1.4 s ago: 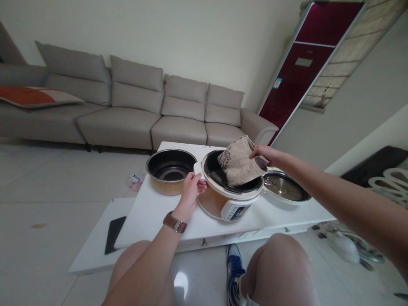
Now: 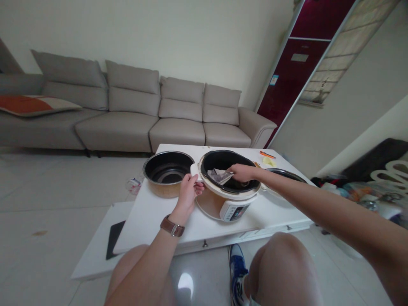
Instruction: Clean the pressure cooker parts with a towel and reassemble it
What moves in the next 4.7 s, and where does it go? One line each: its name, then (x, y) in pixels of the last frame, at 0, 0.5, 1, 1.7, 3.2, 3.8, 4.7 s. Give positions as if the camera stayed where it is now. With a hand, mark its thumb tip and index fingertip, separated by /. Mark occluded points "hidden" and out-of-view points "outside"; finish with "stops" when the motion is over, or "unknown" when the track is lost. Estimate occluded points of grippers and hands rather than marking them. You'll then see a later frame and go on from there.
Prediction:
beige patterned towel: (222, 177) (220, 175) (231, 162) (232, 170) (218, 171) (227, 175) (235, 167)
right hand: (234, 178)/(228, 180) (231, 184)/(221, 186) (236, 160)/(229, 158) (238, 163)/(225, 163) (218, 168)/(217, 170) (232, 183)/(223, 179) (244, 163)/(235, 160)

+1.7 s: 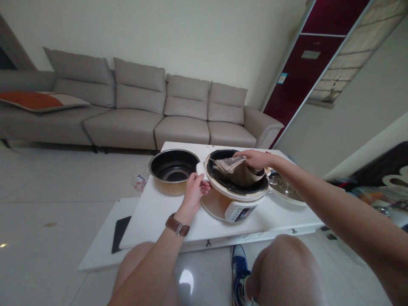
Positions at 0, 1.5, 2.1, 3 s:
beige patterned towel: (237, 170) (223, 170) (232, 175) (241, 167)
right hand: (244, 164)/(231, 163) (223, 167)/(223, 169) (238, 183)/(229, 179) (250, 164)/(241, 161)

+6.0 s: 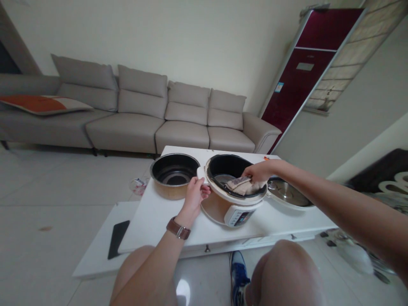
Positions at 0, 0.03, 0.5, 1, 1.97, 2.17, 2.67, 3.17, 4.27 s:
beige patterned towel: (244, 184) (244, 184) (242, 184) (233, 181) (222, 169) (221, 167) (232, 174) (236, 174) (239, 186)
right hand: (256, 183)/(244, 183) (256, 183)/(244, 183) (251, 186)/(239, 185) (234, 187)/(230, 185) unknown

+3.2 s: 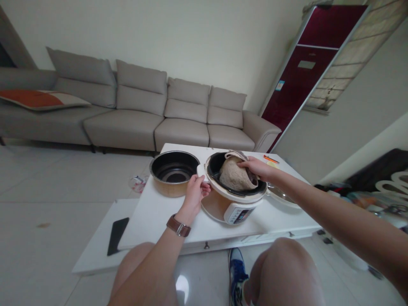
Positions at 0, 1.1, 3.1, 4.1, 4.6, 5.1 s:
beige patterned towel: (237, 173) (239, 184) (226, 167) (244, 181) (247, 158) (218, 180)
left hand: (206, 176)/(203, 181) (206, 176)/(203, 180) (207, 175)/(203, 180) (207, 176)/(203, 180) (200, 178)/(207, 184) (187, 177)/(205, 175)
right hand: (237, 166)/(234, 164) (251, 192)/(239, 190) (233, 162)/(229, 166) (258, 182)/(247, 182) (262, 154)/(261, 147) (242, 170)/(241, 163)

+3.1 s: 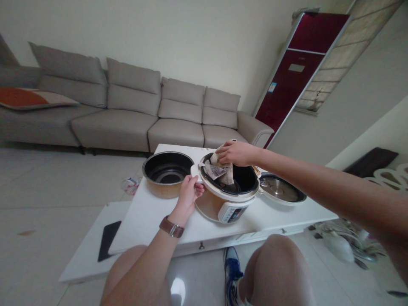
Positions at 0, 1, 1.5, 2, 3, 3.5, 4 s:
beige patterned towel: (219, 167) (237, 181) (238, 158) (209, 179) (232, 156) (243, 177) (254, 178)
left hand: (200, 175)/(196, 181) (200, 176)/(196, 181) (193, 179)/(200, 184) (179, 177)/(197, 175) (233, 156)/(230, 160) (243, 180)/(242, 182) (250, 186)/(251, 186)
right hand: (226, 162)/(222, 166) (250, 181)/(240, 182) (252, 154)/(251, 147) (232, 169)/(231, 162) (225, 283)/(225, 281) (277, 227)/(263, 228) (263, 179)/(263, 174)

